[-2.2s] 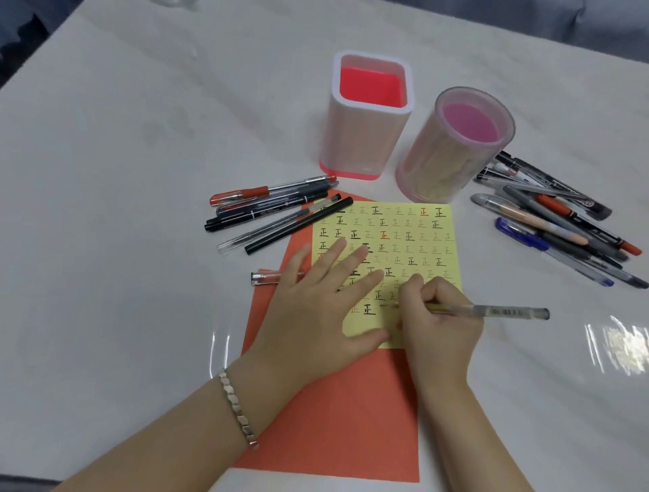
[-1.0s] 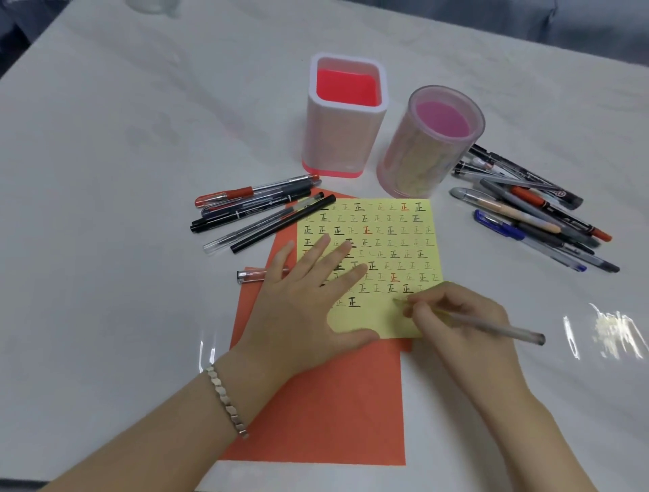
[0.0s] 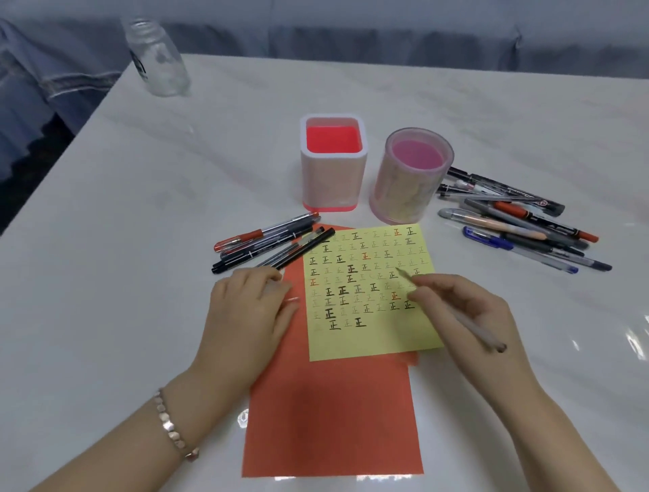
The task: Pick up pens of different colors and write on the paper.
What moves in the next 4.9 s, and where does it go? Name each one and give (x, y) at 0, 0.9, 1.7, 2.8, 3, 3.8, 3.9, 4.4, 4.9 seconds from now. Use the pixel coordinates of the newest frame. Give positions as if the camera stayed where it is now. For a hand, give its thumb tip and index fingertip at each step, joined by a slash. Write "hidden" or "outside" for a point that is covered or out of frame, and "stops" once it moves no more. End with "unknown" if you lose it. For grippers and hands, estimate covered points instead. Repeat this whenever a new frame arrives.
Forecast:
clear pen with yellow ink: (452, 310) (435, 298) (161, 267) hidden hidden hidden hidden hidden hidden
clear pen cap with metal end: (278, 291) (307, 301) (50, 310) hidden hidden hidden hidden hidden hidden
blue-grip pen: (520, 251) (520, 251) hidden hidden hidden (519, 245) (514, 246) (548, 275) (494, 289)
clear pen cap with blue clip: (479, 235) (479, 235) (479, 235) (479, 235) (479, 235) (479, 235) (479, 235) (546, 228) (388, 290)
left hand: (294, 298)/(289, 288) (326, 302)/(330, 296) (133, 303)/(99, 300) outside outside/(18, 303) (362, 331)/(341, 302) (361, 332)/(341, 302) (363, 330)/(344, 299) (415, 300)/(425, 283)
right hand: (413, 290)/(404, 285) (471, 265)/(404, 278) (152, 225)/(124, 276) (62, 365)/(62, 383) (163, 335)/(158, 352) (523, 250)/(508, 246) (510, 252)/(507, 248) (505, 255)/(492, 210) (419, 255)/(406, 293)

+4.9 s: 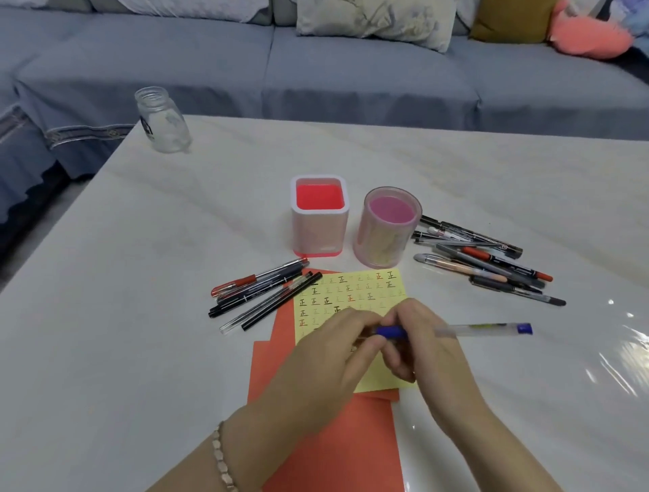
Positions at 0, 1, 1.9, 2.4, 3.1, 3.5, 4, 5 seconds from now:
blue-grip pen: (451, 331) (454, 358) (413, 349) (408, 347) (410, 346) (412, 346) (411, 346) (430, 341)
clear pen cap with blue clip: (367, 333) (248, 344) (248, 344) (248, 344) (248, 344) (248, 344) (248, 344) (262, 342)
left hand: (389, 341)/(398, 326) (314, 356)/(310, 325) (356, 378)/(347, 333) (356, 377)/(347, 332) (356, 378)/(347, 332) (357, 378)/(348, 331) (357, 378)/(348, 332) (293, 347)/(288, 319)
right hand: (391, 302)/(383, 335) (411, 329)/(396, 343) (373, 332)/(384, 361) (369, 331)/(381, 361) (373, 335)/(385, 363) (372, 334)/(384, 361) (370, 336)/(381, 363) (379, 316)/(393, 346)

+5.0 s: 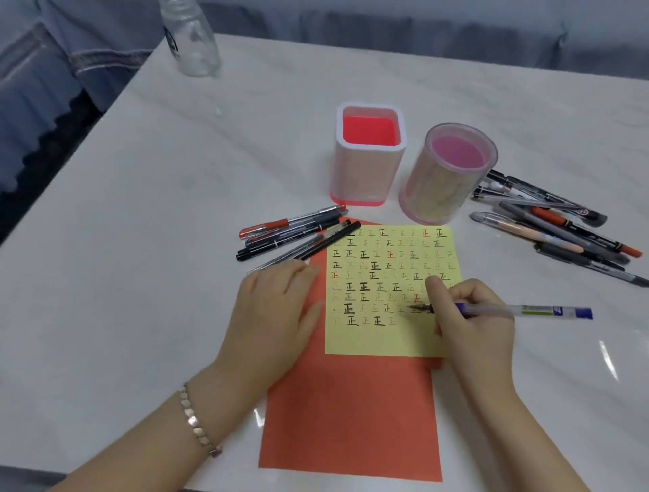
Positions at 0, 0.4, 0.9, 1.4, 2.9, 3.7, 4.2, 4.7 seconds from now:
blue-grip pen: (500, 310) (468, 316) (506, 316) (511, 319) (311, 251) stops
clear pen cap with blue clip: (294, 291) (301, 291) (363, 287) (406, 317) (271, 268) stops
peach pen: (532, 234) (532, 234) (532, 234) (532, 234) (407, 285) (469, 321) (509, 326) (522, 322)
translucent gray rounded pen cap: (489, 220) (489, 220) (489, 220) (489, 220) (453, 277) (380, 330) (285, 290) (285, 290)
left hand: (328, 301)/(323, 270) (311, 290)/(307, 291) (381, 287)/(380, 284) (429, 313)/(420, 320) (413, 280)/(412, 276) (422, 314)/(400, 315) (373, 319)/(366, 289) (403, 342)/(392, 297)
right hand: (430, 276)/(445, 311) (445, 268)/(409, 288) (529, 282)/(426, 285) (490, 295)/(475, 322) (428, 284)/(429, 262) (444, 288)/(472, 320) (461, 300)/(463, 305) (458, 281)/(474, 311)

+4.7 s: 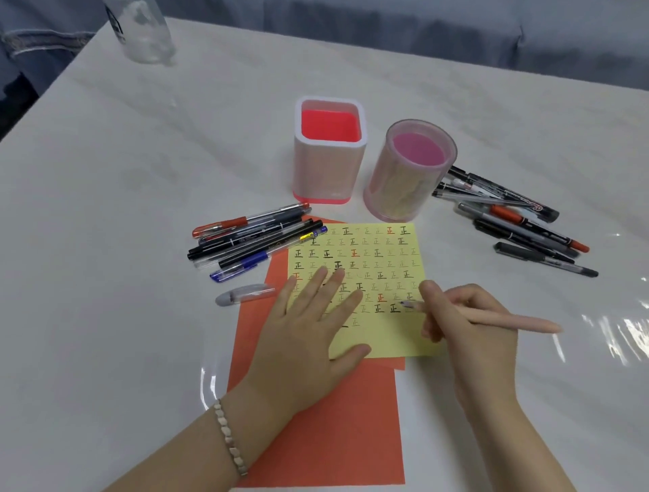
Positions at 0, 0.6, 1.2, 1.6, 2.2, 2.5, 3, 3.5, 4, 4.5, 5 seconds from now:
peach pen: (482, 318) (433, 327) (429, 326) (431, 327) (430, 327) (432, 327) (430, 327) (439, 328) (475, 326) (471, 327) (438, 324)
translucent gray rounded pen cap: (244, 295) (244, 295) (244, 295) (244, 295) (244, 295) (244, 295) (244, 295) (244, 295) (182, 309) (215, 303) (299, 301)
left hand: (367, 344)/(357, 297) (368, 343)/(360, 295) (367, 343)/(359, 293) (369, 342)/(359, 292) (369, 342)/(360, 291) (369, 342)/(360, 292) (369, 342)/(359, 292) (367, 343)/(360, 292) (262, 299)/(255, 273) (208, 307)/(206, 310) (316, 308)/(325, 292)
right hand: (418, 281)/(434, 310) (392, 302)/(406, 329) (389, 302)/(406, 330) (392, 302)/(410, 330) (394, 305)/(411, 332) (392, 303)/(410, 332) (390, 307)/(406, 333) (402, 311)/(420, 336) (424, 287)/(440, 301) (407, 292)/(429, 314) (478, 280)/(382, 289)

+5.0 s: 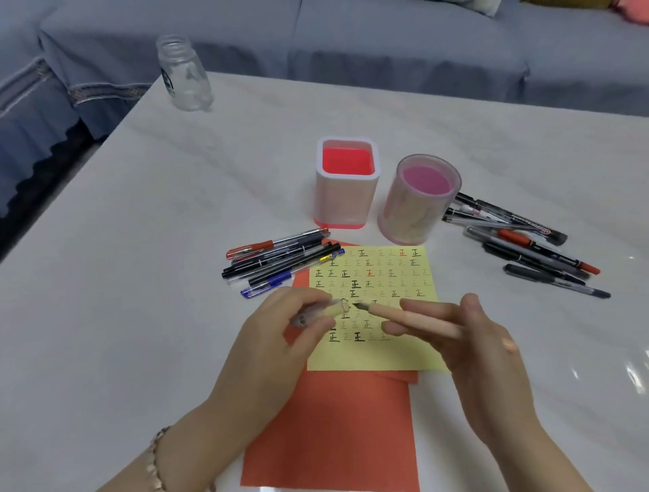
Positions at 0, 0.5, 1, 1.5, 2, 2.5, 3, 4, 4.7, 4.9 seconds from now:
peach pen: (436, 326) (455, 329) (500, 336) (376, 301) (297, 279) (296, 287) stops
translucent gray rounded pen cap: (320, 311) (376, 334) (440, 346) (344, 309) (299, 309) (257, 309) stops
silver and black pen: (558, 282) (558, 282) (558, 282) (558, 280) (478, 288) (402, 286) (431, 323) (424, 336) (469, 321) (456, 331)
black pen cap: (523, 273) (523, 273) (523, 273) (517, 270) (450, 274) (362, 303) (379, 340) (269, 330) stops
left hand: (335, 320)/(343, 305) (406, 331)/(421, 319) (451, 310)/(446, 343) (357, 302)/(364, 289) (287, 294)/(280, 286) (373, 313)/(386, 293) (409, 337)/(393, 352) (368, 349)/(362, 307) (392, 351)/(382, 309) (394, 354)/(382, 308)
right hand: (472, 292)/(393, 302) (464, 297)/(447, 332) (480, 293)/(487, 335) (543, 291)/(526, 270) (451, 282)/(436, 266) (408, 302)/(412, 296) (393, 287)/(422, 330) (382, 353)/(392, 318) (414, 292)/(433, 327) (418, 312)/(431, 334)

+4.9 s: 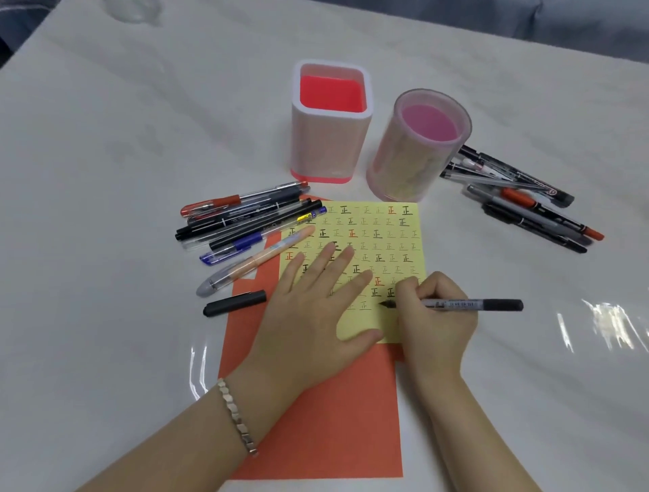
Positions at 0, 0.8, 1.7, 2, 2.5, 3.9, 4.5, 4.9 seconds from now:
silver and black pen: (452, 304) (447, 302) (450, 303) (450, 302) (448, 303) (457, 306) (487, 294) (522, 303)
black pen cap: (235, 303) (235, 303) (235, 303) (235, 303) (235, 303) (315, 282) (384, 292) (336, 278)
left hand: (380, 329)/(369, 276) (381, 330)/(369, 274) (382, 331)/(369, 273) (383, 331)/(370, 273) (382, 331)/(369, 273) (314, 284)/(321, 272) (420, 307)/(417, 297) (473, 308)/(461, 321)
right hand: (410, 282)/(425, 309) (402, 279)/(414, 309) (405, 285)/(421, 310) (402, 282)/(419, 310) (401, 285)/(418, 311) (519, 264)/(394, 267) (493, 253)/(467, 297) (491, 259)/(490, 308)

